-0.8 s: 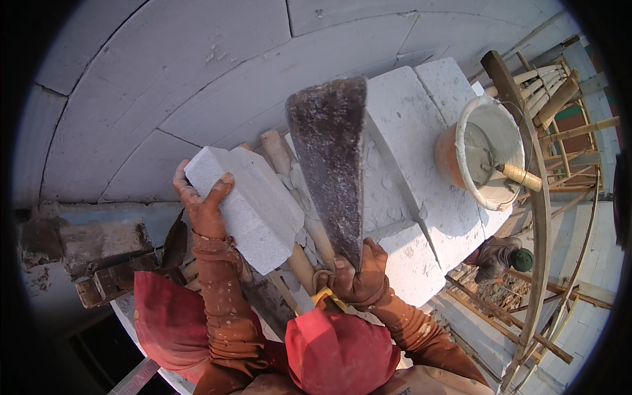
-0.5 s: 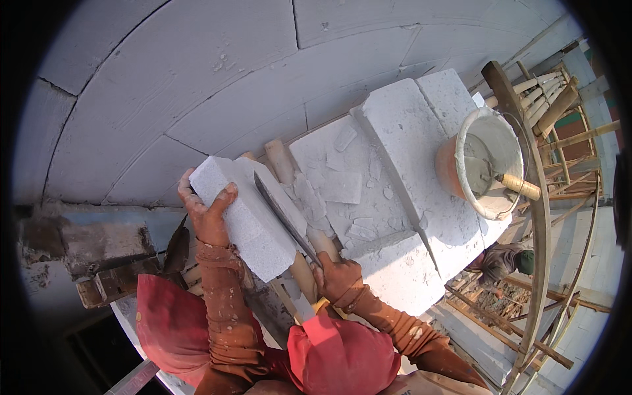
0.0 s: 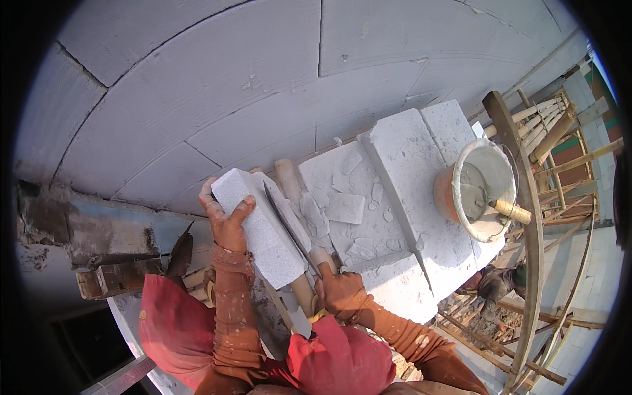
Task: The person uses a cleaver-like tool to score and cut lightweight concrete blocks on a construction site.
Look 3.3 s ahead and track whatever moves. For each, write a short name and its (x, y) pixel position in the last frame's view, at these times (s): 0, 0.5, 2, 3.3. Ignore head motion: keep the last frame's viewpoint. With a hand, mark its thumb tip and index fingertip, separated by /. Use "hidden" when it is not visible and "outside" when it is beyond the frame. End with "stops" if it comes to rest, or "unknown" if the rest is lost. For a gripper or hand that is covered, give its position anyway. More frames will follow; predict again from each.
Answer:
steel cleaver blade: (291, 230) (291, 220) (287, 203) (303, 189)
right hand: (320, 277)/(327, 271) (324, 267)/(328, 256) (325, 251)/(328, 239) (323, 262)/(331, 255)

